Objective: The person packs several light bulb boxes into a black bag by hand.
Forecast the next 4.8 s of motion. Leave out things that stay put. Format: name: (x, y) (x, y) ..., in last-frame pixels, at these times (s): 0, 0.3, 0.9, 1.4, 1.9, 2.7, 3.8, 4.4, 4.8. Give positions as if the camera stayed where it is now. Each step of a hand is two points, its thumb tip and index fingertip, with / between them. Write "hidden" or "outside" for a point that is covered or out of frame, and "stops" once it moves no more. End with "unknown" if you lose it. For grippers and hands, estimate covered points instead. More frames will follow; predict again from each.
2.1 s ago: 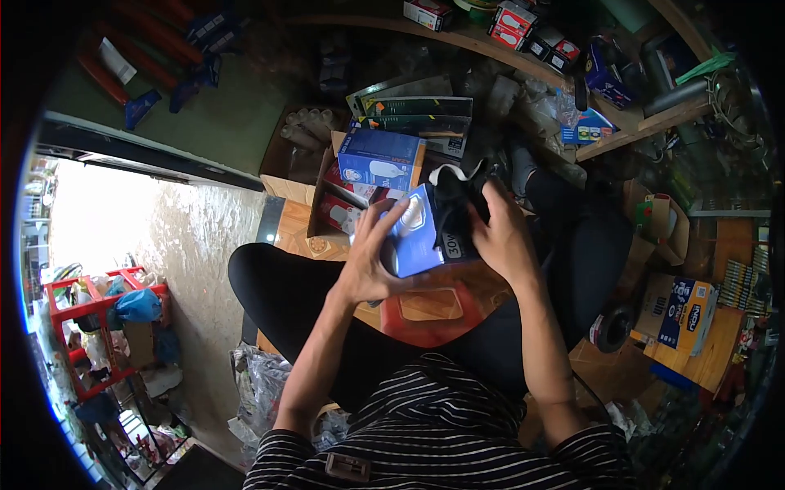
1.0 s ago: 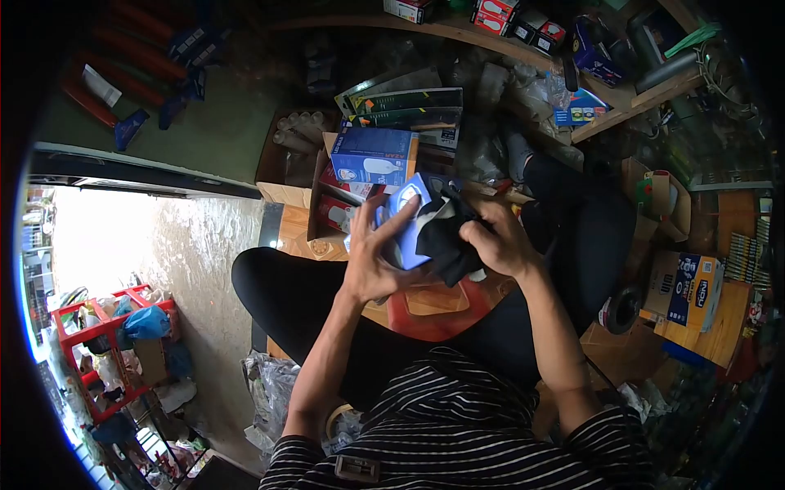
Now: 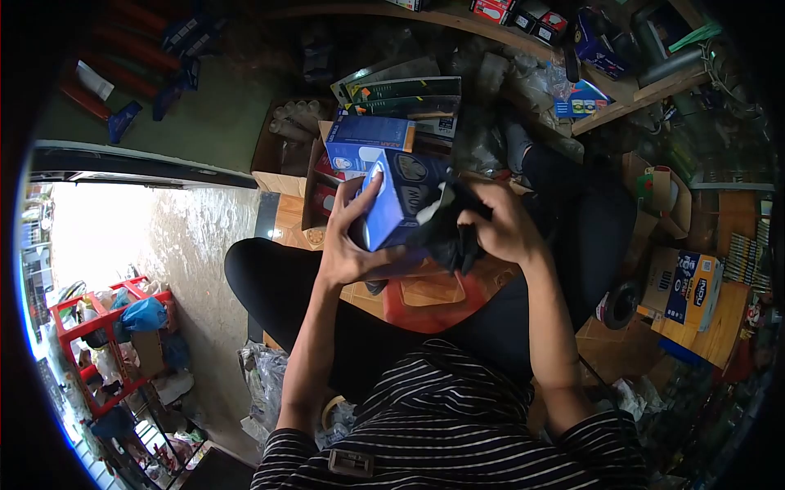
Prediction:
blue LED bulb box: (402, 203) (406, 226) (392, 208) (383, 198) (404, 227) (397, 211) (404, 238) (411, 252) (369, 160)
black fabric glove with pale cuff: (450, 225) (443, 224) (431, 233) (425, 217) (425, 203) (430, 190) (445, 195) (354, 151) (297, 128)
left hand: (403, 256)/(382, 174) (414, 275)/(410, 192) (398, 262)/(388, 180) (392, 248)/(369, 171) (414, 263)/(407, 201) (406, 250)/(389, 173) (390, 273)/(390, 181) (339, 240)/(392, 219) (337, 161)/(340, 126)
right hand: (455, 213)/(447, 199) (446, 215)/(438, 185) (443, 221)/(430, 203) (436, 213)/(431, 185) (423, 205)/(433, 185) (428, 210)/(437, 181) (457, 193)/(456, 179) (443, 205)/(439, 173) (440, 216)/(441, 156)

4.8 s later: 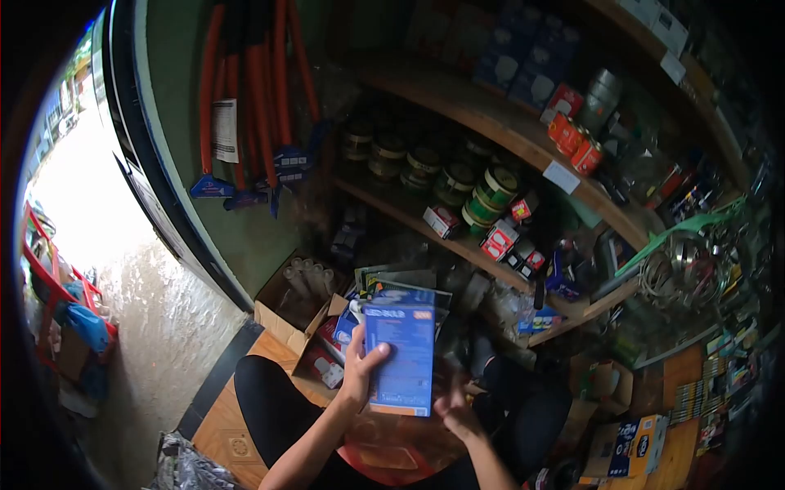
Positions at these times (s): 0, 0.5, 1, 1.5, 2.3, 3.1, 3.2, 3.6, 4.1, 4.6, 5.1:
blue LED bulb box: (400, 353) (439, 294) (385, 290) stops
black fabric glove with pale cuff: (357, 311) (323, 314) (311, 313) (329, 318) (416, 355) (380, 338) (390, 333) (407, 364) (344, 374) (321, 353) (293, 343)
left hand: (385, 348)/(381, 320) (323, 317)/(321, 307) (310, 320)/(308, 306) (324, 324)/(310, 302) (401, 350)/(395, 349) (345, 330)/(339, 326) (359, 336)/(354, 333) (403, 361)/(410, 353) (375, 355)/(373, 351) (338, 327)/(338, 325) (291, 318)/(300, 318)
right hand: (438, 398)/(438, 360) (441, 317)/(468, 278) (398, 310)/(403, 272) (400, 297)/(408, 275) (427, 349)/(424, 338) (419, 314)/(416, 312) (419, 313)/(414, 313) (363, 396)/(354, 390) (354, 427)/(339, 407) (579, 122)/(584, 120) (570, 104)/(581, 91)

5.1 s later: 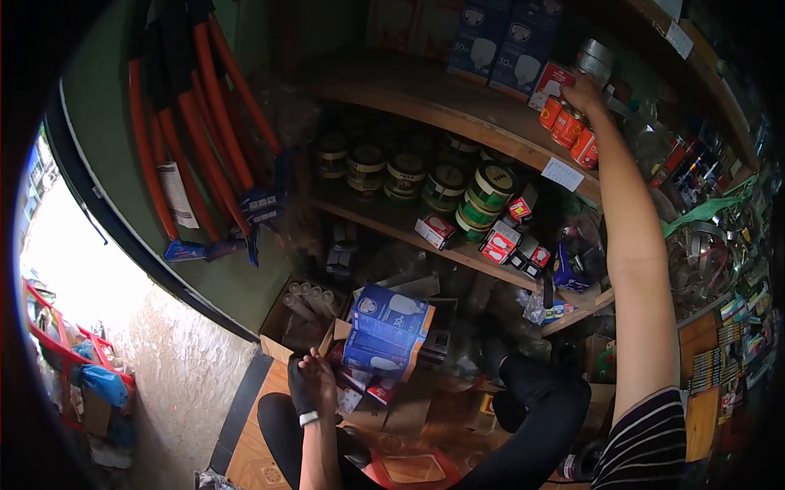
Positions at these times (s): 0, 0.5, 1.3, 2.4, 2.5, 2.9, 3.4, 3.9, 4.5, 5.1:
black fabric glove with pale cuff: (302, 386) (316, 347) (329, 381) (321, 384) (321, 385) (325, 382) (366, 403) (383, 412) (385, 381) (368, 388)
red and white bulb box: (551, 86) (549, 83) (547, 88) (554, 88) (554, 88) (573, 65) (408, 387) (427, 391) (415, 426) (388, 460)
left hand: (294, 361)/(303, 360) (329, 364)/(329, 366) (289, 373)/(312, 362) (337, 369)/(330, 364) (340, 369)/(332, 365) (349, 372)/(341, 373) (370, 386)/(391, 372) (427, 414)/(426, 387) (418, 420)/(413, 391) (405, 419)/(401, 389)
right hand: (560, 84)/(570, 67) (544, 74)/(575, 61) (553, 85)/(572, 70) (553, 79)/(572, 55) (552, 77)/(571, 55) (572, 55)/(598, 35) (406, 410)/(447, 361) (428, 416)/(463, 360) (434, 432)/(418, 379) (401, 477)/(389, 438)

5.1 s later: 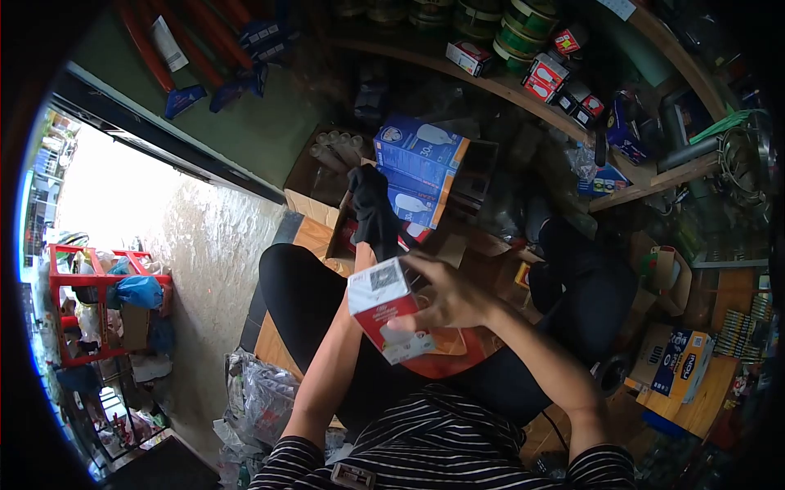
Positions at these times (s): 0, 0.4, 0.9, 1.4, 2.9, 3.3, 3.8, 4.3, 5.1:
black fabric glove with pale cuff: (373, 211) (378, 240) (380, 271) (406, 277) (395, 267) (395, 264) (379, 264) (368, 268) (384, 275)
red and white bulb box: (390, 310) (382, 359) (423, 224) (434, 221) (434, 218) (442, 205) (428, 225) (396, 240) (416, 232)
left hand: (416, 254)/(415, 215) (412, 233)/(405, 193) (422, 245)/(406, 203) (441, 248)/(432, 215) (429, 248)/(411, 210) (431, 248)/(416, 216) (416, 230)/(411, 210) (407, 227)/(405, 198) (429, 240)/(413, 199)
right hand: (394, 329)/(393, 277) (393, 385)/(370, 320) (412, 229)/(460, 168) (425, 228)/(458, 165) (423, 239)/(463, 167) (431, 221)/(472, 160) (415, 231)/(443, 175) (397, 263)/(412, 200) (415, 247)/(445, 181)

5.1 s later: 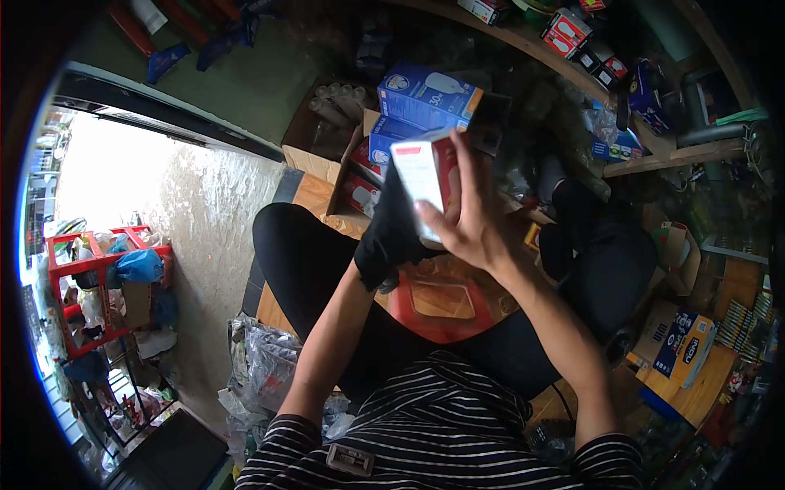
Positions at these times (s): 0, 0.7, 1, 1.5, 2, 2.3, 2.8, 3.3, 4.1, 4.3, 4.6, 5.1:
black fabric glove with pale cuff: (390, 233) (391, 226) (377, 229) (375, 225) (397, 210) (377, 227) (395, 237) (400, 230) (388, 223) (382, 225) (392, 200) (399, 253)
red and white bulb box: (428, 185) (444, 164) (412, 193) (422, 188) (450, 164) (422, 182) (428, 165) (433, 171) (434, 168) (426, 190) (453, 162) (405, 179)
left hand: (441, 195)/(423, 148) (433, 186)/(428, 156) (432, 196)/(424, 155) (421, 182)/(417, 148) (423, 178)/(422, 158) (417, 188)/(408, 157) (440, 208)/(425, 175) (433, 210)/(419, 178) (440, 206)/(420, 159) (424, 192)/(429, 171) (414, 188)/(424, 176) (438, 199)/(430, 164)
right hand: (426, 201)/(462, 128) (436, 180)/(478, 114) (414, 222)/(444, 134) (415, 221)/(466, 128) (429, 183)/(484, 122) (418, 201)/(468, 125) (425, 190)/(464, 110) (436, 178)/(468, 114) (431, 180)/(472, 130) (421, 207)/(451, 144) (432, 186)/(473, 127) (414, 217)/(454, 136)

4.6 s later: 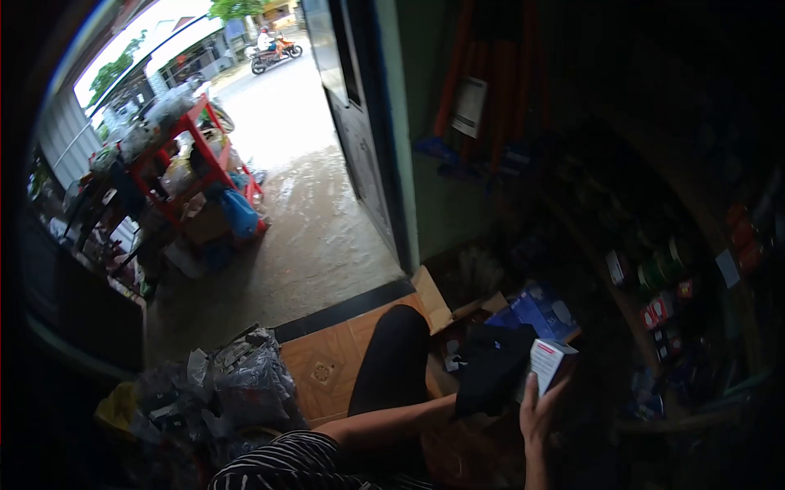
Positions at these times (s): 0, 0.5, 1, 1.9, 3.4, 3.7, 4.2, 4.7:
black fabric glove with pale cuff: (493, 367) (473, 401) (488, 396) (497, 360) (486, 371) (498, 377) (495, 382) (487, 356)
red and white bulb box: (549, 369) (524, 363) (536, 354) (546, 375) (529, 379) (560, 368) (558, 346) (535, 354)
left hand: (513, 370)/(520, 366) (520, 385)/(527, 361) (528, 395)/(537, 371) (526, 363)/(535, 335) (520, 386)/(530, 349) (512, 388)/(529, 372) (516, 390)/(518, 385) (509, 354)/(514, 348)
right hand: (530, 375)/(571, 355) (512, 386)/(561, 355) (523, 378)/(565, 350) (542, 389)/(565, 364) (526, 386)/(540, 370) (556, 371)/(574, 361) (537, 370)/(576, 351) (521, 380)/(553, 352)

